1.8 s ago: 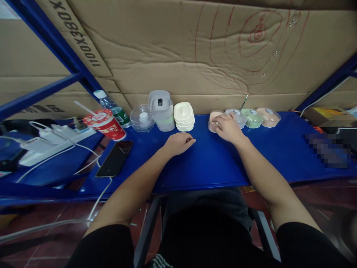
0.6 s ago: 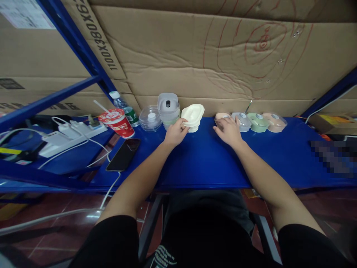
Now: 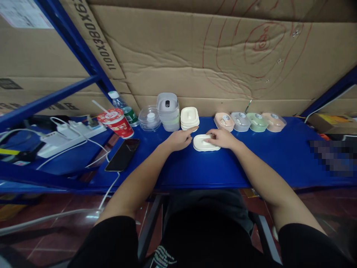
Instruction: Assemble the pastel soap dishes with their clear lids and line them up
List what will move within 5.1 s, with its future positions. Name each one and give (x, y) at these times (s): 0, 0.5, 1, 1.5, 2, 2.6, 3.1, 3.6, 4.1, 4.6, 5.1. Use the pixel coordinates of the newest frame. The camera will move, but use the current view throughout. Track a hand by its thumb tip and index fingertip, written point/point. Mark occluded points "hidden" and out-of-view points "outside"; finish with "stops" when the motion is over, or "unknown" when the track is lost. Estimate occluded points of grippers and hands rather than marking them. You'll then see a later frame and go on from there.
grey slotted soap dish tray: (167, 104) (168, 102) (160, 95) (205, 126) (201, 141) (201, 142) (201, 142) (201, 142) (201, 142) (201, 142) (203, 141)
clear plastic lid: (150, 116) (150, 116) (150, 116) (150, 116) (150, 116) (150, 116) (151, 115) (146, 95) (200, 129) (202, 140) (203, 139)
left hand: (190, 138)/(198, 130) (167, 116)/(165, 113) (165, 113)/(157, 110) (191, 130)/(187, 133) (188, 140)/(191, 135) (181, 123)/(181, 124) (156, 122)/(157, 122) (148, 105)/(147, 104) (190, 123)/(192, 125) (194, 133)/(190, 141) (196, 135)/(188, 146)
right hand: (206, 140)/(206, 135) (203, 143)/(201, 138) (202, 143)/(201, 138) (216, 121)/(212, 118) (206, 133)/(215, 144) (205, 136)/(215, 144) (205, 137)/(215, 144) (205, 136)/(215, 144) (207, 126)/(214, 133) (207, 135)/(215, 144) (210, 128)/(214, 127)

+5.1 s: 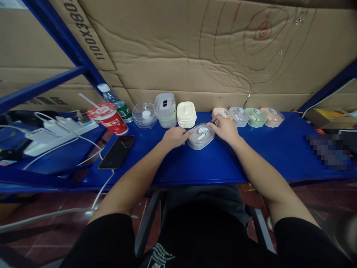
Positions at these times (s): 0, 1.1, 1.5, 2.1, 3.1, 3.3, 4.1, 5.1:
grey slotted soap dish tray: (201, 137) (206, 118) stops
clear plastic lid: (201, 135) (206, 115) stops
cream soap dish base: (186, 110) (186, 111) (190, 107) (197, 145) (193, 146) stops
grey slotted soap dish tray: (165, 103) (165, 103) (165, 103) (165, 103) (167, 100) (171, 92) (196, 137) (194, 142)
left hand: (193, 130)/(185, 142) (189, 128)/(186, 116) (187, 122)/(183, 120) (193, 144)/(185, 144) (170, 114)/(164, 109) (169, 114)/(162, 110) (187, 131)/(186, 135) (149, 116)/(146, 116)
right hand: (208, 124)/(212, 122) (204, 137)/(202, 129) (204, 137)/(202, 131) (209, 133)/(203, 132) (207, 135)/(203, 132) (207, 134)/(203, 130) (204, 132)/(215, 142) (200, 138)/(213, 145)

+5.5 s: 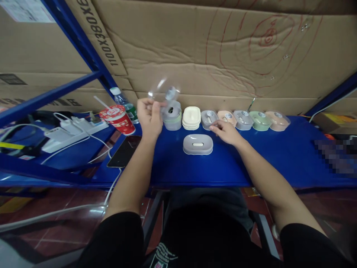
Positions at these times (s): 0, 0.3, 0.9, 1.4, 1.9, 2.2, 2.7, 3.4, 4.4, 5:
cream soap dish base: (198, 146) (198, 146) (198, 146) (204, 142) hidden hidden hidden hidden hidden hidden
grey slotted soap dish tray: (198, 144) (198, 144) (198, 144) (203, 141) (230, 144) (254, 137) (259, 138) (276, 140) stops
clear plastic lid: (177, 121) (199, 126) (199, 141) (203, 139) (230, 142) (254, 134) (259, 135) (276, 138) stops
cream soap dish base: (191, 115) (191, 115) (191, 115) (191, 115) (191, 115) (191, 115) (191, 115) (192, 117) (198, 143) (199, 144)
right hand: (209, 127)/(211, 129) (210, 125)/(213, 133) (205, 135)/(215, 145) (207, 132)/(216, 135) (223, 140)/(221, 139) (210, 137)/(210, 136) (227, 116)/(230, 124) (248, 108)/(248, 119) (205, 145)/(209, 141) (205, 144)/(208, 141)

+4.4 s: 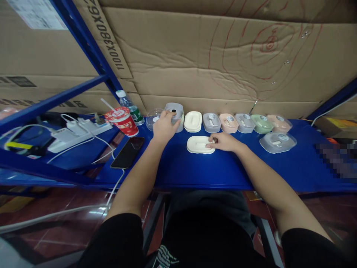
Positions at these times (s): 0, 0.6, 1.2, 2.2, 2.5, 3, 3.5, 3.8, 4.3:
grey slotted soap dish tray: (174, 112) (173, 107) (200, 130) (201, 145) stops
clear plastic lid: (152, 120) (152, 120) (152, 120) (158, 119) (156, 117) (154, 113) (200, 116) (204, 129) (202, 140)
left hand: (179, 121)/(177, 116) (174, 118)/(168, 113) (189, 124)/(187, 124) (160, 117)/(161, 115) (161, 128)/(160, 128) (156, 115)/(151, 114) (188, 117)/(186, 113) (193, 124)/(193, 125) (195, 132)/(189, 141)
right hand: (207, 147)/(210, 143) (207, 146)/(210, 144) (216, 126)/(219, 137) (208, 139)/(217, 146) (208, 140)/(218, 146) (208, 140)/(218, 146) (215, 124)/(213, 126) (213, 126)/(218, 138) (209, 134)/(218, 145)

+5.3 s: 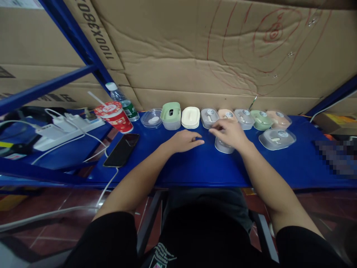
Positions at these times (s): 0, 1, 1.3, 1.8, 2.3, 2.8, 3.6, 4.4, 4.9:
grey slotted soap dish tray: (224, 144) (261, 140) stops
clear plastic lid: (224, 142) (261, 138) stops
green slotted soap dish tray: (171, 112) (172, 112) (173, 113) (169, 102) (202, 128) (201, 142) (200, 143) (201, 143) (214, 119)
cream soap dish base: (190, 116) (190, 116) (190, 116) (190, 116) (190, 116) (190, 116) (191, 117) (191, 116) (200, 140)
left hand: (203, 141)/(202, 140) (174, 120)/(171, 118) (173, 118)/(170, 116) (173, 115)/(167, 109) (194, 127)/(191, 116) (179, 119)/(176, 113) (189, 129)/(192, 122) (187, 128)/(191, 124) (192, 148)/(190, 143)
right hand: (211, 130)/(212, 130) (218, 132)/(227, 137) (219, 130)/(228, 135) (211, 135)/(215, 135) (209, 129)/(212, 130) (206, 139)/(217, 145) (205, 139)/(217, 145) (206, 137)/(216, 144) (221, 117)/(227, 130)

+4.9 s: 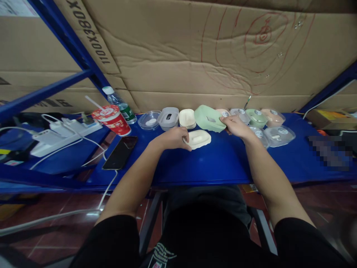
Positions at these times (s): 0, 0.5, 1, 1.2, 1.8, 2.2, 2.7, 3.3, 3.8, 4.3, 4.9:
green slotted soap dish tray: (210, 119) (203, 133) (200, 138) (199, 140) (198, 142) (198, 142) (198, 142) (198, 142) (198, 142) (205, 140) (223, 132)
cream soap dish base: (197, 139) (196, 145) (199, 148) (199, 148) (198, 143) (198, 143) (198, 143) (198, 143) (198, 143) (205, 140) hidden
clear plastic lid: (149, 120) (149, 120) (149, 120) (149, 120) (149, 120) (153, 118) (153, 118) (199, 123) (197, 138) (205, 136) (223, 129)
left hand: (191, 148)/(188, 143) (191, 152)/(190, 128) (191, 153)/(195, 125) (190, 154)/(197, 131) (194, 143)/(193, 125) (155, 117)/(155, 113) (152, 117)/(148, 116) (188, 120)/(190, 117) (194, 134)/(185, 144) (198, 136)/(193, 143) (182, 123)/(182, 120)
right hand: (218, 117)/(224, 129) (213, 127)/(218, 136) (209, 133)/(215, 140) (208, 135)/(214, 141) (206, 136)/(213, 142) (205, 136)/(213, 142) (204, 136)/(213, 142) (209, 121)/(209, 128) (204, 130)/(213, 142) (211, 127)/(218, 132) (198, 146)/(201, 145)

